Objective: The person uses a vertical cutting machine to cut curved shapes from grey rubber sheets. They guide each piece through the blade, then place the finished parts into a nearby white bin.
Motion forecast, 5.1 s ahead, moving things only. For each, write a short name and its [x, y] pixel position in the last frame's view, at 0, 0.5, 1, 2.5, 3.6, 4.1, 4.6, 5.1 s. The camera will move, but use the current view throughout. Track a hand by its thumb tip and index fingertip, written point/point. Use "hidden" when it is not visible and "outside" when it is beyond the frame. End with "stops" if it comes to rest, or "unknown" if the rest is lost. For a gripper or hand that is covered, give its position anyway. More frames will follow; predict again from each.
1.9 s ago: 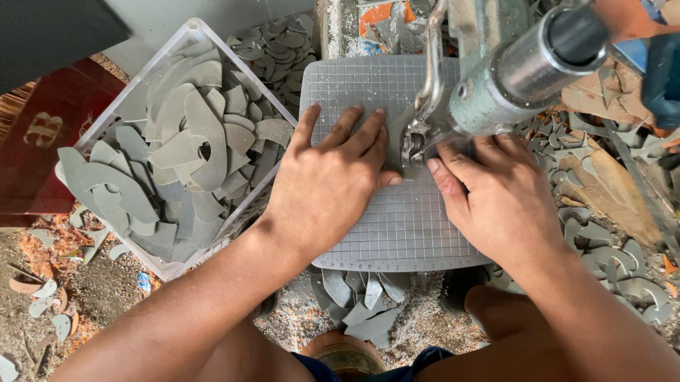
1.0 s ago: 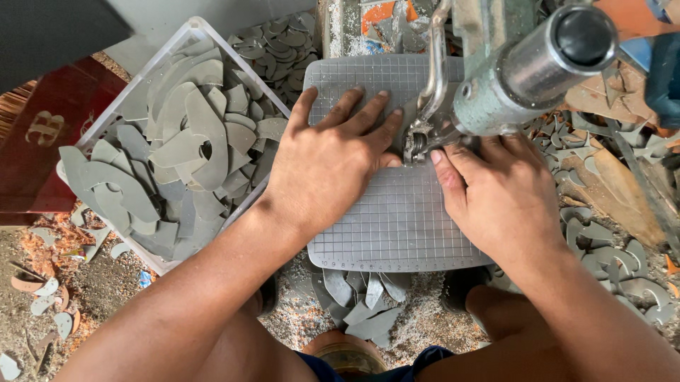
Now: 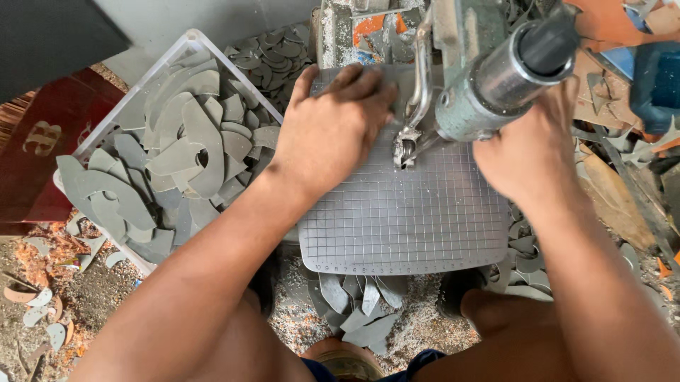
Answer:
grey rubber piece: [397, 90] [639, 152] hidden hidden hidden hidden hidden hidden
curved grey rubber piece: hidden hidden hidden [401, 214] [383, 213] [371, 197] stops
left hand: [383, 119]/[387, 95] [334, 138]/[338, 98] [318, 139]/[327, 114] [344, 268]/[344, 240] [332, 252]/[321, 207] [314, 210]/[312, 176] [314, 210]/[312, 177] [321, 220]/[308, 190]
right hand: [474, 117]/[472, 94] [530, 194]/[526, 186] [427, 251]/[420, 254] [443, 249]/[438, 200] [452, 244]/[436, 218] [421, 236]/[418, 211] [425, 231]/[410, 214] [430, 217]/[428, 198]

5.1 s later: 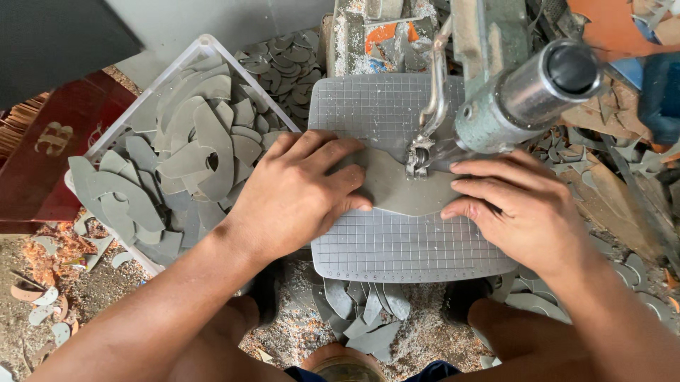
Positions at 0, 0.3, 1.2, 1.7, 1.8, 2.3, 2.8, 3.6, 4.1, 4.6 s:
curved grey rubber piece: [408, 189] [409, 188] [410, 189] [412, 191] [412, 192] [407, 199] [402, 201] [410, 195] [408, 179] [407, 167]
left hand: [363, 208]/[351, 181] [373, 217]/[355, 189] [386, 225]/[367, 197] [394, 229]/[380, 202] [396, 231]/[384, 202] [374, 260]/[383, 194] [367, 248]/[371, 206] [394, 256]/[386, 209] [410, 253]/[395, 204] [427, 248]/[402, 195]
right hand: [455, 209]/[454, 191] [452, 202]/[463, 178] [457, 179]/[463, 159] [458, 168]/[466, 151] [463, 162]/[464, 150] [462, 192]/[477, 164] [431, 229]/[442, 193] [433, 206]/[443, 174] [439, 195]/[444, 169] [439, 183]/[436, 150]

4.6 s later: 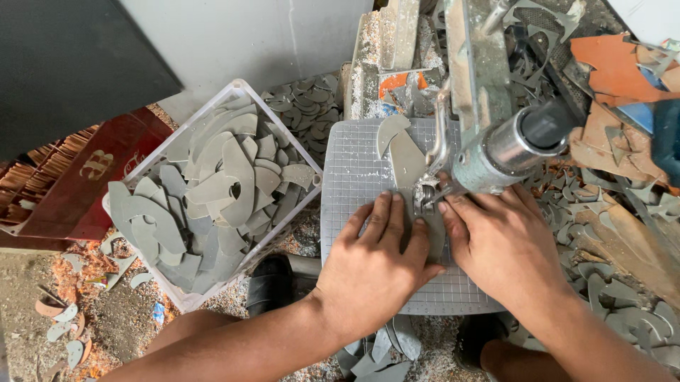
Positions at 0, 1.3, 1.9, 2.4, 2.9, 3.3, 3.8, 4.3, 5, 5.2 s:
curved grey rubber piece: [418, 196] [416, 195] [412, 197] [411, 192] [409, 192] [408, 188] [410, 186] [411, 184] [406, 179] [403, 177]
left hand: [436, 273]/[413, 222] [397, 232]/[401, 193] [397, 234]/[398, 192] [389, 225]/[398, 189] [384, 224]/[394, 201] [388, 234]/[385, 213] [394, 236]/[393, 213] [392, 235]/[393, 212] [393, 248]/[393, 213] [393, 250]/[394, 210]
right hand: [447, 213]/[445, 182] [426, 256]/[439, 224] [421, 262]/[440, 219] [425, 248]/[436, 217] [420, 255]/[440, 219] [422, 247]/[440, 219] [423, 252]/[443, 221] [419, 249]/[440, 223] [425, 244]/[438, 221] [430, 242]/[439, 214]

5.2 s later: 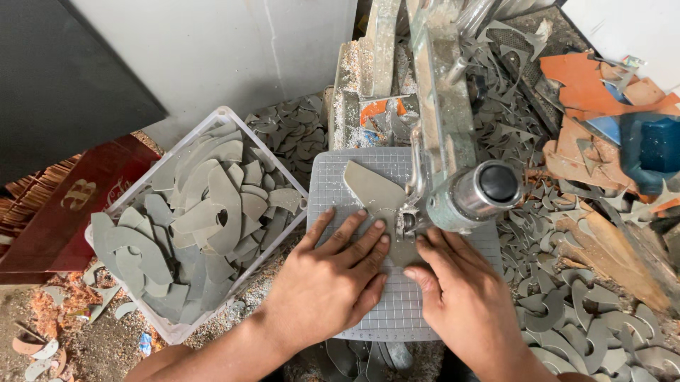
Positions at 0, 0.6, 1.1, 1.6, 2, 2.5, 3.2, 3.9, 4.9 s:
curved grey rubber piece: [387, 208] [379, 202] [376, 197] [371, 194] [370, 192] [369, 189] [370, 172] [338, 179] hidden
left hand: [380, 281]/[379, 241] [375, 273]/[378, 236] [378, 266]/[380, 229] [379, 264]/[380, 227] [377, 259]/[378, 222] [377, 252]/[378, 216] [372, 240]/[376, 200] [360, 216]/[336, 152] [354, 231]/[335, 179]
right hand: [416, 269]/[422, 242] [420, 259]/[422, 235] [427, 254]/[422, 233] [431, 245]/[426, 232] [428, 242]/[422, 226] [423, 231]/[425, 209] [437, 213]/[429, 196] [484, 210]/[493, 197] unknown

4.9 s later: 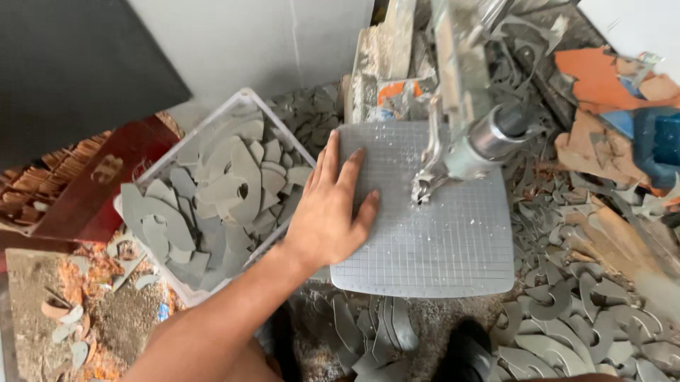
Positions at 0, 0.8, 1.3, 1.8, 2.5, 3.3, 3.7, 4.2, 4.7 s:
curved grey rubber piece: hidden hidden [609, 246] [433, 248] [531, 248] [415, 232] [411, 221] [416, 218] [420, 217]
left hand: [372, 197]/[355, 148] [374, 196]/[360, 146] [375, 195]/[357, 144] [368, 238]/[370, 218] [390, 256]/[393, 244] [381, 251]/[370, 217] [381, 231]/[371, 194] [387, 236]/[369, 206] [394, 238]/[377, 208]

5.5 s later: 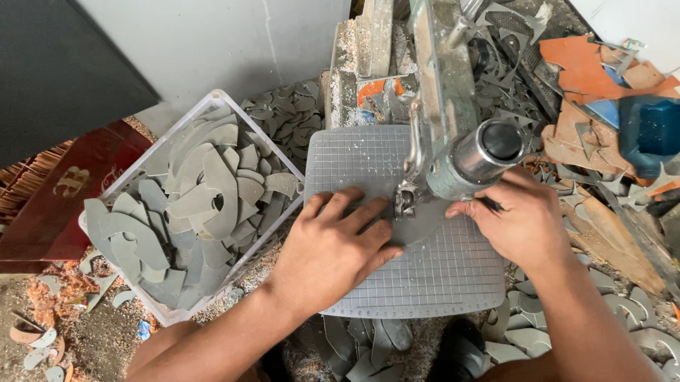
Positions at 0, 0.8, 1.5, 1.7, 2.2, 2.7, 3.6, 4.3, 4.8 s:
curved grey rubber piece: [410, 221] [402, 222] [394, 225] [395, 226] [404, 222] [406, 213] [395, 212] [396, 209] [395, 204]
left hand: [394, 255]/[377, 233] [382, 275]/[366, 224] [370, 276]/[366, 239] [375, 277]/[369, 239] [390, 279]/[382, 233] [404, 277]/[388, 229] [370, 263]/[369, 219] [376, 262]/[377, 224] [377, 258]/[379, 223]
right hand: [468, 206]/[456, 198] [447, 210]/[455, 192] [414, 245]/[430, 216] [416, 240]/[431, 211] [421, 232]/[429, 205] [424, 224]/[431, 205] [393, 260]/[419, 237] [400, 266]/[419, 239] [408, 258]/[421, 233]

